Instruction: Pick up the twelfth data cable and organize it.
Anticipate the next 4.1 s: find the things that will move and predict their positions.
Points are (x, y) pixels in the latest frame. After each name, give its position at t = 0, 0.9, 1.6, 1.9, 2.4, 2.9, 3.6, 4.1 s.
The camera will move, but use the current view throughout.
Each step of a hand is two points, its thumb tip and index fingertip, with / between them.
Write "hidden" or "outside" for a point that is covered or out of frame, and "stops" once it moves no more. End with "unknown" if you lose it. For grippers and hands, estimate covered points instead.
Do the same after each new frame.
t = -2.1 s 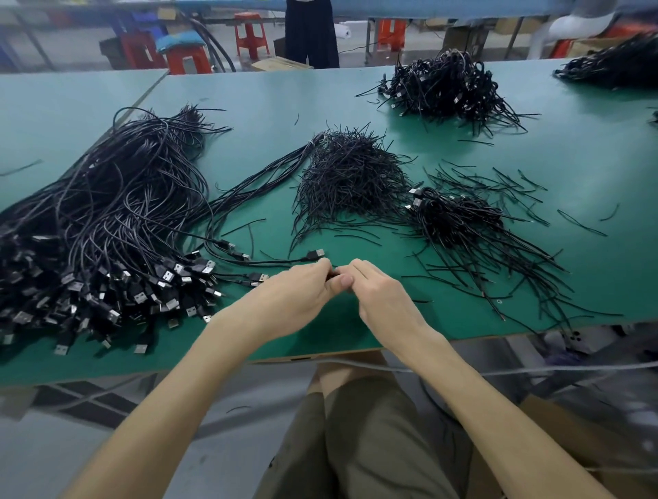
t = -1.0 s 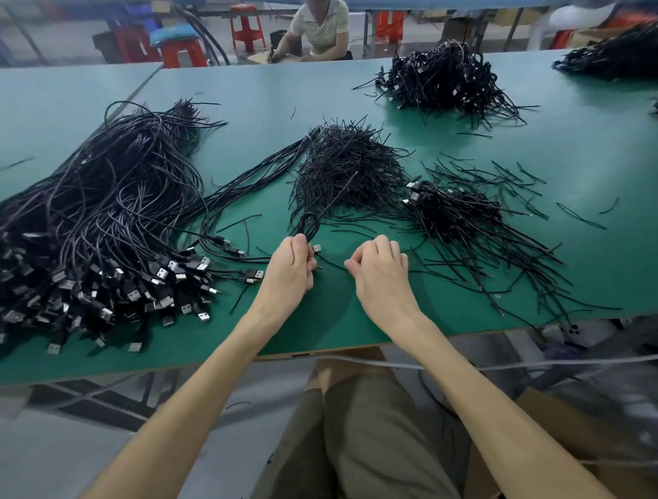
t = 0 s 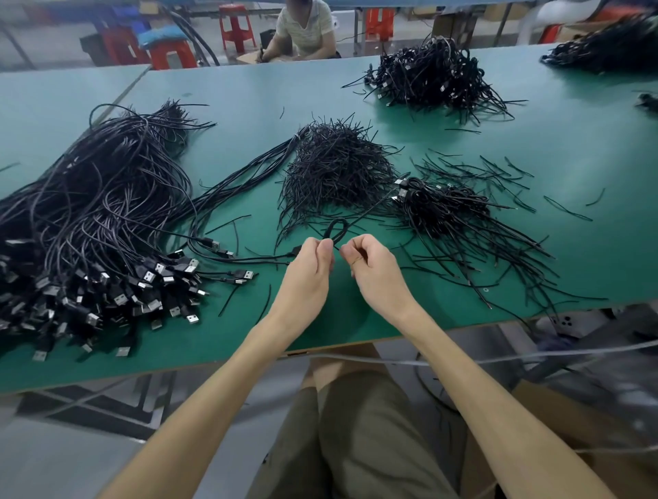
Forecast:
black USB data cable: (332, 236) (330, 253) (321, 253) (328, 253) (336, 252) (335, 231) (338, 254) (330, 244)
black twist tie: (341, 248) (324, 264) (330, 261) (336, 253) (348, 257) (342, 252) (347, 249) (342, 245)
left hand: (324, 237)/(326, 264) (324, 248)/(318, 275) (320, 250)/(320, 276) (319, 250)/(325, 266) (341, 261)/(344, 243) (346, 224)/(333, 222) (345, 235)/(316, 265) (331, 243)/(329, 255)
right hand: (343, 244)/(343, 256) (324, 267)/(324, 254) (335, 264)/(337, 265) (339, 257)/(343, 258) (341, 262)/(343, 258) (344, 253)/(347, 252) (347, 251)/(351, 254) (352, 251)/(354, 255)

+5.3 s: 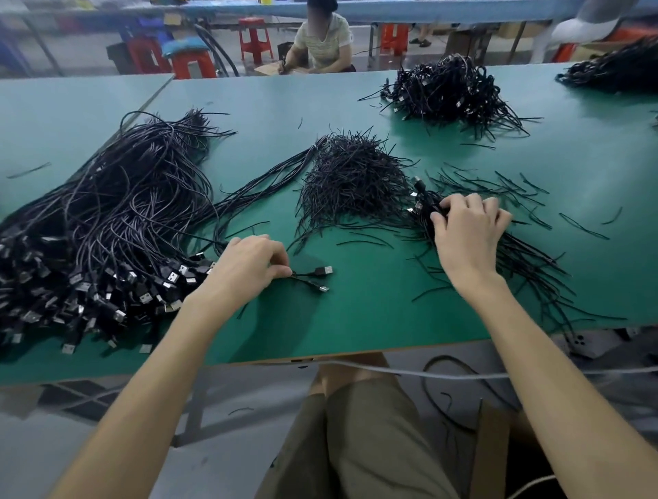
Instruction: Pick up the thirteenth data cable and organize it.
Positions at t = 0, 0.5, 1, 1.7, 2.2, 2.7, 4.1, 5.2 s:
black USB data cable: (430, 209) (401, 241) stops
black USB data cable: (292, 274) (324, 261) (351, 244) (335, 260) (320, 269) (318, 246) (340, 263) (325, 268)
left hand: (293, 268)/(287, 268) (314, 250)/(311, 249) (345, 258)/(349, 274) (334, 220)/(366, 248) (329, 287)/(327, 318) (323, 240)/(351, 232) (347, 266)/(356, 287) (328, 242)/(335, 272)
right hand: (435, 212)/(447, 205) (337, 254)/(336, 275) (361, 225)/(356, 233) (362, 240)/(322, 250) (347, 266)/(363, 273) (341, 242)/(341, 278) (349, 247)/(357, 260) (322, 279)/(320, 258)

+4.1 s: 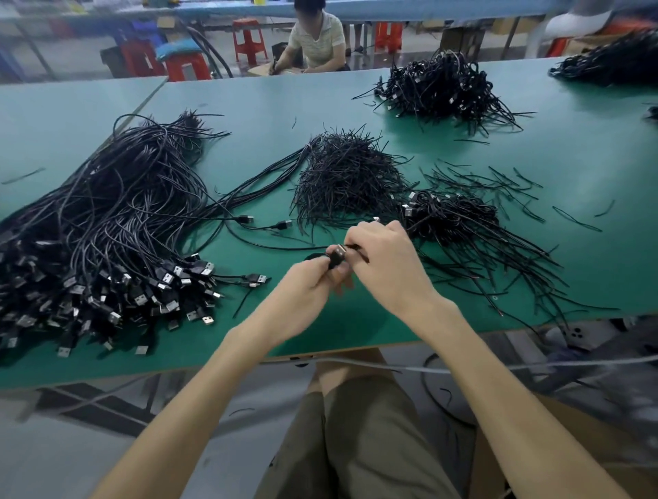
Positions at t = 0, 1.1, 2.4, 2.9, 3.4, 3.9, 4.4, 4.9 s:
black USB data cable: (333, 257) (319, 263) (320, 268) (323, 259) (309, 250) (282, 214) (286, 217) (272, 217)
left hand: (341, 261)/(351, 282) (321, 237)/(329, 267) (321, 267)/(321, 272) (327, 256)/(312, 277) (303, 240)/(299, 266) (271, 214)/(288, 235) (275, 219)/(290, 238) (262, 218)/(280, 235)
right hand: (343, 242)/(351, 255) (317, 274)/(314, 254) (322, 280)/(333, 284) (333, 267)/(332, 272) (315, 252)/(314, 249) (313, 237)/(334, 229) (323, 238)/(329, 238) (359, 228)/(356, 225)

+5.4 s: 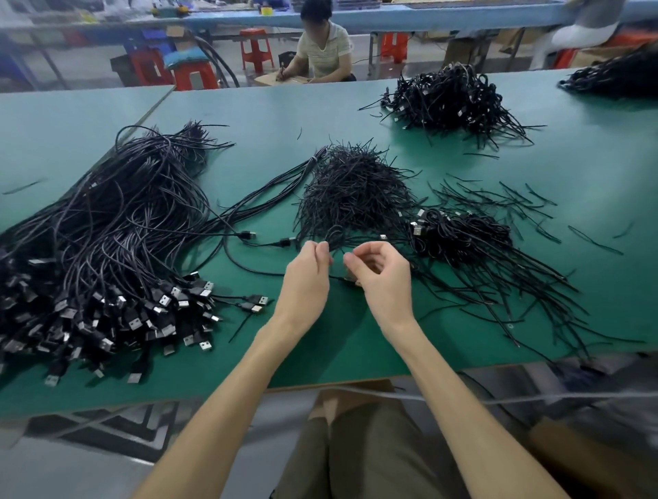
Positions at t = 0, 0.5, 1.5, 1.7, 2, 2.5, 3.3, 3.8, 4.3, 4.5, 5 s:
black USB data cable: (329, 242) (341, 247) (349, 260) (347, 260) (341, 259) (339, 263) (337, 260) (340, 266) (356, 266) (343, 273) (358, 266)
black twist tie: (342, 254) (343, 262) (338, 268) (335, 269) (331, 271) (333, 270) (331, 270) (344, 271) (355, 269) hidden hidden
left hand: (321, 243)/(327, 266) (330, 245)/(336, 270) (336, 256)/(332, 280) (334, 255)/(334, 280) (328, 254)/(342, 273) (326, 253)/(327, 279) (322, 250)/(322, 282) (323, 246)/(345, 279) (333, 274)/(345, 256) (316, 280)/(369, 235) (347, 268)/(357, 263)
right hand: (345, 257)/(353, 257) (344, 265)/(358, 261) (335, 274)/(335, 252) (333, 275)/(335, 250) (331, 279)/(333, 256) (339, 270)/(338, 268) (333, 272)/(334, 272) (364, 270)/(357, 273) (369, 270)/(367, 274) (358, 275)/(356, 277) (351, 275)/(348, 274)

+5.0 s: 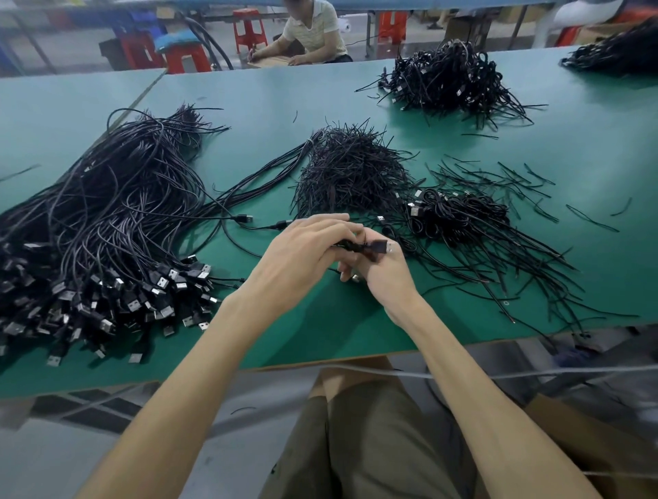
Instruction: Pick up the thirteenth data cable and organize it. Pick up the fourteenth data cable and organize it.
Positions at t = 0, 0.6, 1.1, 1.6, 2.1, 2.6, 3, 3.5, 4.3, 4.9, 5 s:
black USB data cable: (355, 246) (345, 239) (343, 243) (345, 258) (348, 250) (338, 255) (349, 233) (356, 256) (351, 249) (339, 247) (336, 249)
black USB data cable: (257, 255) (257, 255) (257, 255) (257, 255) (257, 255) (257, 255) (257, 255) (257, 255) (257, 255) (257, 255) (274, 261)
left hand: (343, 247)/(353, 242) (352, 227)/(354, 200) (350, 250)/(334, 259) (343, 231)/(340, 283) (340, 257)/(348, 258) (334, 260)/(343, 236) (355, 240)/(332, 247) (350, 227)/(342, 221) (358, 242)/(340, 282) (349, 233)/(325, 269) (346, 235)/(315, 268)
right hand: (347, 255)/(345, 255) (347, 249)/(351, 259) (350, 251)/(354, 259) (354, 257)/(356, 258) (359, 246)/(359, 253) (350, 251)/(352, 258) (350, 244)/(357, 255) (358, 252)/(360, 256) (357, 247)/(362, 256) (347, 252)/(344, 231) (339, 258)/(337, 221)

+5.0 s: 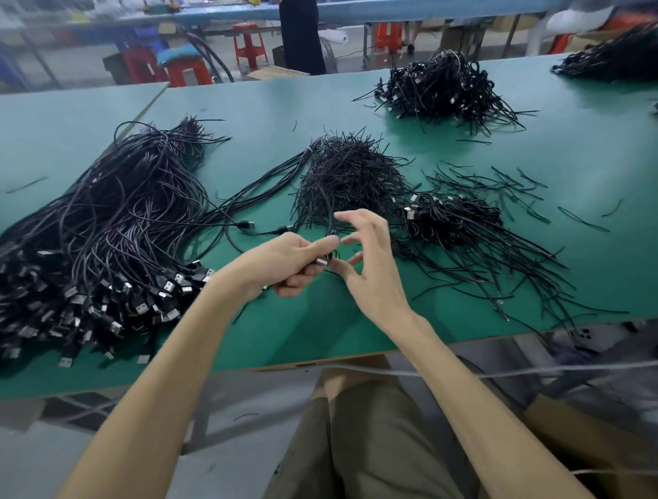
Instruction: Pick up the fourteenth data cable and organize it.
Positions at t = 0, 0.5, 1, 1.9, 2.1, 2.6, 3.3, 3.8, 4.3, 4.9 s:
black USB data cable: (330, 249) (417, 188) (419, 194) (425, 209) stops
black USB data cable: (276, 262) (325, 276) (390, 251) (344, 269) (324, 245) (292, 263) (322, 278) (280, 257) (306, 269) (295, 265)
left hand: (341, 236)/(311, 269) (324, 270)/(327, 255) (380, 254)/(381, 259) (353, 282)/(349, 302) (331, 237)/(353, 241) (287, 232)/(327, 223) (334, 280)/(341, 308) (249, 208)/(263, 221) (309, 241)/(340, 251) (292, 226)/(300, 249)
right hand: (334, 259)/(331, 223) (410, 193)/(420, 184) (399, 228)/(399, 192) (357, 240)/(373, 279) (352, 238)/(357, 283) (327, 264)/(354, 309) (332, 247)/(370, 278) (327, 271)/(356, 293) (331, 245)/(337, 277) (295, 293)/(299, 248)

